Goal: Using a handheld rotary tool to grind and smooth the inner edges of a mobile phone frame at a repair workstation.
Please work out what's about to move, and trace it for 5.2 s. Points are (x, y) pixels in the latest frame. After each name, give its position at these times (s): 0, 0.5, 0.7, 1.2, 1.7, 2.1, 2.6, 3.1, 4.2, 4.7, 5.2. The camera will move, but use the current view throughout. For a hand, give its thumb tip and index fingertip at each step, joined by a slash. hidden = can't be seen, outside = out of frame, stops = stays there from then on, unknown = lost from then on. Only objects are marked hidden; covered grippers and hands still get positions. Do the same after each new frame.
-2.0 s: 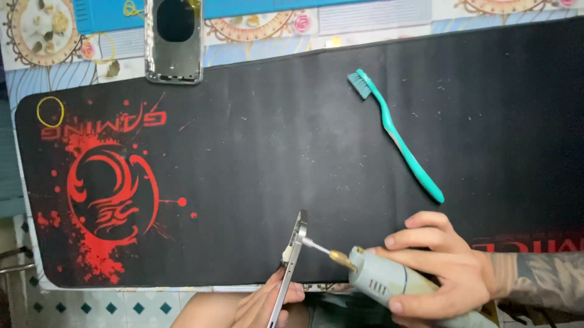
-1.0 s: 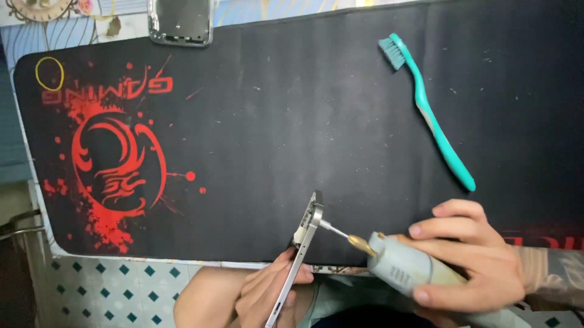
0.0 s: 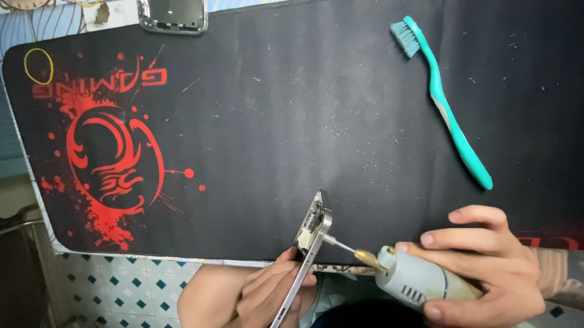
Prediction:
silver phone frame: (307, 251) (306, 252) (307, 252) (300, 257) (296, 260) (286, 264) (288, 261) (289, 252) (292, 252) (292, 253) (288, 255)
grey handheld rotary tool: (420, 282) (422, 275) (425, 274) (435, 260) (416, 297) (412, 285) (407, 282) (406, 275) (413, 282) (413, 276) (421, 278)
left hand: (291, 294)/(311, 279) (290, 290)/(309, 275) (292, 296)/(309, 275) (289, 303)/(312, 282) (287, 300)/(301, 278) (268, 303)/(296, 272) (268, 300)/(299, 277) (276, 299)/(284, 265) (276, 299)/(287, 269) (278, 300)/(289, 270) (272, 301)/(284, 272)
right hand: (429, 308)/(430, 304) (430, 307)/(431, 296) (434, 310)/(434, 298) (446, 302)/(431, 244) outside/(430, 321) (414, 326)/(416, 261) (409, 321)/(410, 257) (415, 295)/(415, 287) (408, 312)/(413, 261) (411, 312)/(417, 265) (436, 317)/(420, 249)

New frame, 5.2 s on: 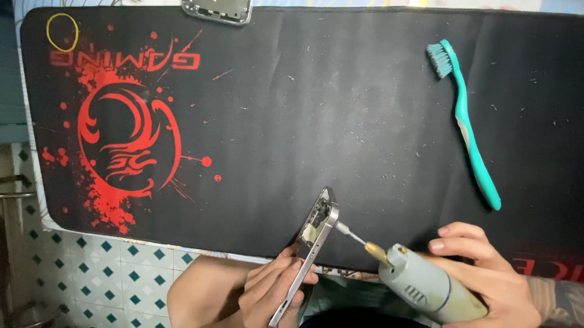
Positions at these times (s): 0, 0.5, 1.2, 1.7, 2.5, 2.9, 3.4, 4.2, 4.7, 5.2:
silver phone frame: (309, 251) (300, 252) (294, 254) stops
grey handheld rotary tool: (427, 286) (417, 282) (420, 275) (421, 277) (419, 278) (423, 275) (419, 280) (423, 275) (419, 281) (417, 280)
left hand: (293, 294)/(303, 267) (285, 292)/(293, 267) (277, 293)/(290, 262) (276, 291)/(290, 262) (274, 292)/(290, 263) (274, 293)/(288, 260) (275, 294)/(290, 262) (274, 292)/(290, 264) (276, 287)/(289, 261) (271, 291)/(288, 261)
right hand: (440, 325)/(427, 259) (423, 314)/(420, 249) (426, 312)/(426, 249) (427, 315)/(428, 247) (427, 318)/(421, 281) (430, 311)/(430, 246) (421, 312)/(422, 250) (433, 314)/(431, 246) (421, 316)/(420, 281) (424, 318)/(420, 252)

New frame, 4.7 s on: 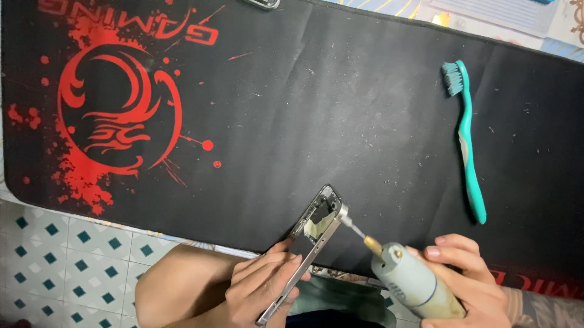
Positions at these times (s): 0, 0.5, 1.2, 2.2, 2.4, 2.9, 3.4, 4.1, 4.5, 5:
right hand: (416, 319)/(416, 285) (420, 321)/(419, 258) (421, 321)/(420, 256) (426, 319)/(426, 255) (429, 315)/(429, 255) (422, 320)/(424, 262) (423, 320)/(424, 294) (429, 320)/(425, 274) (428, 324)/(422, 265) (421, 324)/(422, 259)

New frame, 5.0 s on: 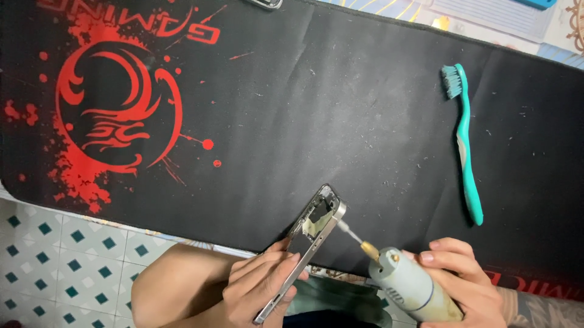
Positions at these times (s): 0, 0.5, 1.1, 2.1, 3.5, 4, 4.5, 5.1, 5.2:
silver phone frame: (304, 249) (304, 248) (305, 248) (311, 248) (311, 224) (322, 222) stops
grey handheld rotary tool: (412, 289) (413, 285) (410, 287) (408, 286) (428, 276) (420, 269) (394, 282) (396, 283) (400, 275)
left hand: (287, 287)/(300, 257) (288, 285)/(301, 257) (289, 287)/(300, 255) (294, 285)/(305, 256) (305, 258)/(304, 246) (326, 257)/(319, 243) stops
right hand: (419, 324)/(421, 259) (422, 322)/(421, 257) (420, 324)/(419, 258) (417, 322)/(416, 255) (415, 308)/(430, 264) (412, 300)/(424, 247) (397, 321)/(395, 264) (398, 317)/(398, 263) (400, 316)/(399, 253)

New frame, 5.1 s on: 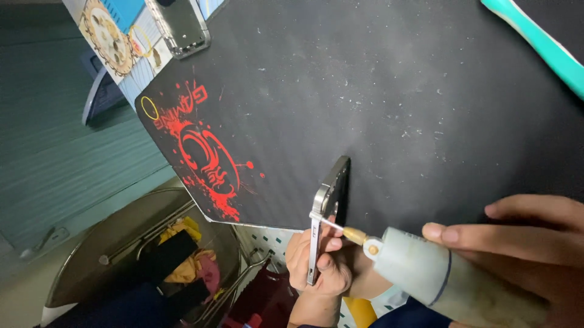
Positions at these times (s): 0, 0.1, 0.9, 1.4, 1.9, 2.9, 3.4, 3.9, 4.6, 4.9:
grey handheld rotary tool: (444, 277) (446, 267) (445, 275) (443, 279) (447, 252) (445, 273) (449, 264) (447, 256) (449, 267) (447, 271)
right hand: (450, 321)/(442, 250) (450, 320)/(438, 238) (458, 318)/(446, 239) outside/(438, 242) (450, 298)/(444, 219) (451, 316)/(438, 237) (453, 317)/(437, 232) (451, 303)/(441, 220) (455, 315)/(440, 228) (452, 317)/(440, 240)

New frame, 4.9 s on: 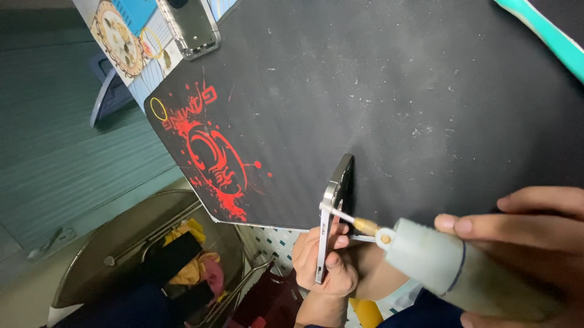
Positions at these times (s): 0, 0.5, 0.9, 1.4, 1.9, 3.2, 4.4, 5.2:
silver phone frame: (329, 218) (334, 231) (333, 237) (335, 240) (328, 233) stops
grey handheld rotary tool: (457, 268) (476, 321) (469, 325) (470, 316) (469, 266) (466, 270) (465, 257) (465, 259)
left hand: (332, 257)/(341, 240) (333, 265)/(347, 237) (330, 272)/(340, 239) (329, 279)/(343, 246) (327, 270)/(329, 255) (326, 266)/(331, 251) (325, 266)/(337, 248) (325, 265)/(338, 247)
right hand: (462, 314)/(450, 236) outside outside outside (477, 318)/(460, 282) (464, 314)/(453, 223) (468, 300)/(457, 218) (471, 304)/(457, 222)

